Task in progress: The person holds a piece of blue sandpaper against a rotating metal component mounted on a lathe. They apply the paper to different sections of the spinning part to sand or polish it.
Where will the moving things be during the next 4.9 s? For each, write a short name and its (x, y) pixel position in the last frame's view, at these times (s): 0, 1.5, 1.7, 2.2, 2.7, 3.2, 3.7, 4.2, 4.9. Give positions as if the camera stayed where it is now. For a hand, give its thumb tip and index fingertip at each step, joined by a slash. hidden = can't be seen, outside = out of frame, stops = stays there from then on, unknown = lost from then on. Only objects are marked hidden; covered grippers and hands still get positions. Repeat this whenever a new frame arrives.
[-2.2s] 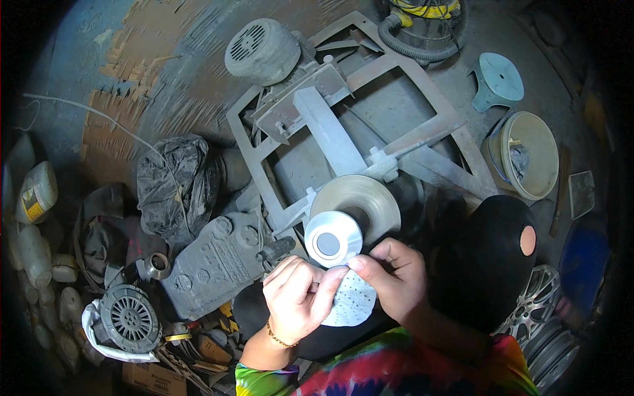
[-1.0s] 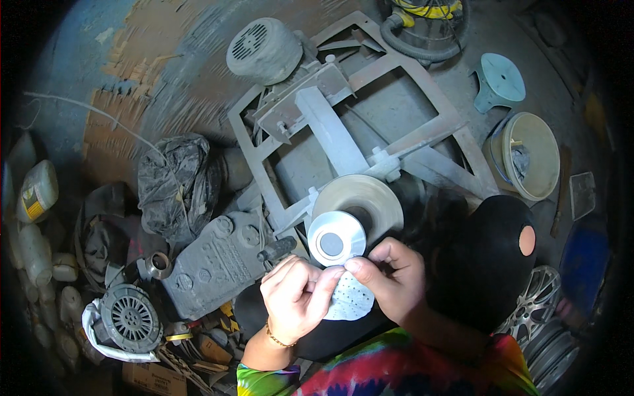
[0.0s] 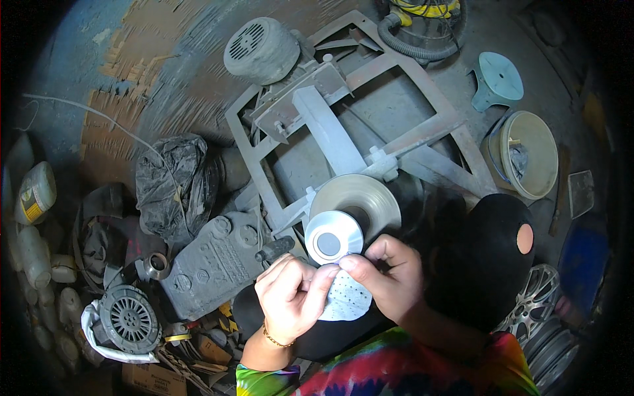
right hand: (344, 262)/(364, 273) (353, 260)/(366, 271) (353, 260)/(366, 271) (348, 261)/(371, 267) (343, 261)/(373, 260) (344, 261)/(373, 260) (345, 260)/(370, 264) stops

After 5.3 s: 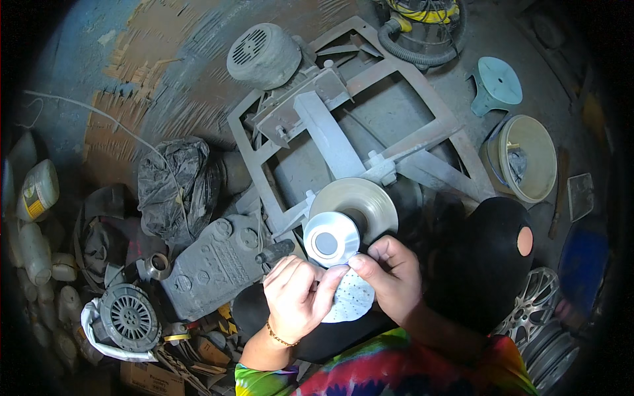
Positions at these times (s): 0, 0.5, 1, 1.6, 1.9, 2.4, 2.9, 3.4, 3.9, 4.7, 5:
right hand: (352, 262)/(364, 267) (352, 257)/(363, 263) (350, 255)/(359, 262) (350, 256)/(362, 262) (350, 262)/(367, 265) (342, 264)/(365, 258) (340, 265)/(364, 257) (338, 262)/(365, 257) (343, 262)/(364, 258) (346, 259)/(366, 254) (339, 260)/(365, 247)

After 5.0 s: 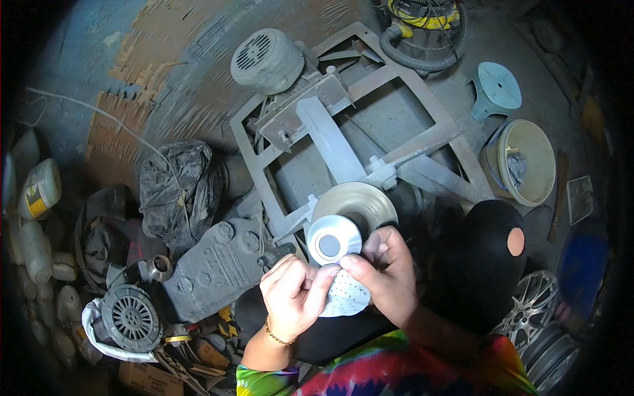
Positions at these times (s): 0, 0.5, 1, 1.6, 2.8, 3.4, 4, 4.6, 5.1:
right hand: (341, 262)/(366, 249) (342, 262)/(365, 251) (347, 263)/(368, 254) (343, 265)/(371, 253) (351, 257)/(363, 262) (351, 254)/(356, 260) (350, 254)/(357, 259) (348, 260)/(372, 246) (345, 258)/(369, 241)

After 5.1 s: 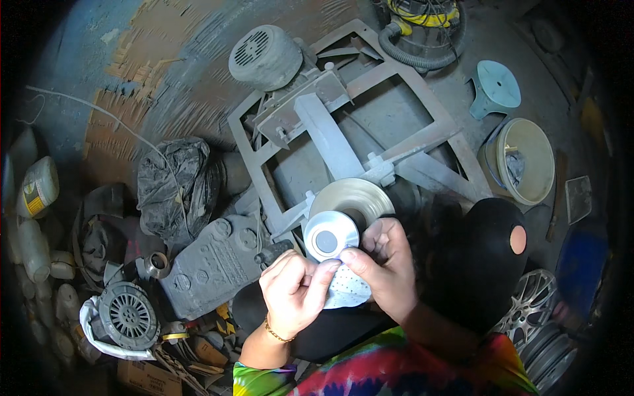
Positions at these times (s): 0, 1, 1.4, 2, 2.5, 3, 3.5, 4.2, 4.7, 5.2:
blue perforated sandpaper: (347, 287) (353, 289) (346, 313) (342, 316) (353, 319) (345, 301) (331, 288) (334, 287) (334, 289) (333, 297)
left hand: (334, 263)/(310, 282) (343, 264)/(322, 280) (340, 285)/(325, 284) (337, 296)/(333, 288) (349, 306)/(337, 291) (333, 292)/(341, 277) (318, 261)/(316, 264) (323, 256)/(311, 270) (325, 256)/(312, 273) (324, 260)/(308, 275)
right hand: (342, 255)/(367, 238) (353, 252)/(364, 242) (359, 284)/(356, 273) (360, 297)/(363, 275) (378, 315)/(378, 300) (369, 305)/(373, 280) (340, 284)/(342, 282) (339, 269)/(349, 283) (337, 267)/(354, 285) (335, 281)/(349, 285)

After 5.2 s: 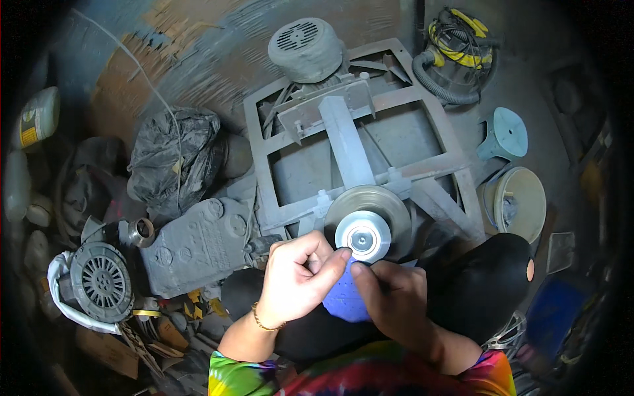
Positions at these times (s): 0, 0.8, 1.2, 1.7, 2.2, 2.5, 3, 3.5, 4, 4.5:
blue perforated sandpaper: (347, 295) (316, 176) (324, 162) (343, 181) (343, 183) (343, 184) (346, 182) stops
left hand: (345, 257)/(325, 269) (309, 220)/(334, 192) (342, 192)/(337, 168) (361, 215)/(362, 195) (359, 214)/(360, 198) stops
right hand: (352, 279)/(364, 285) (362, 201)/(366, 191) (360, 191)/(373, 200) (369, 207)/(383, 211) (369, 214)/(382, 211) stops

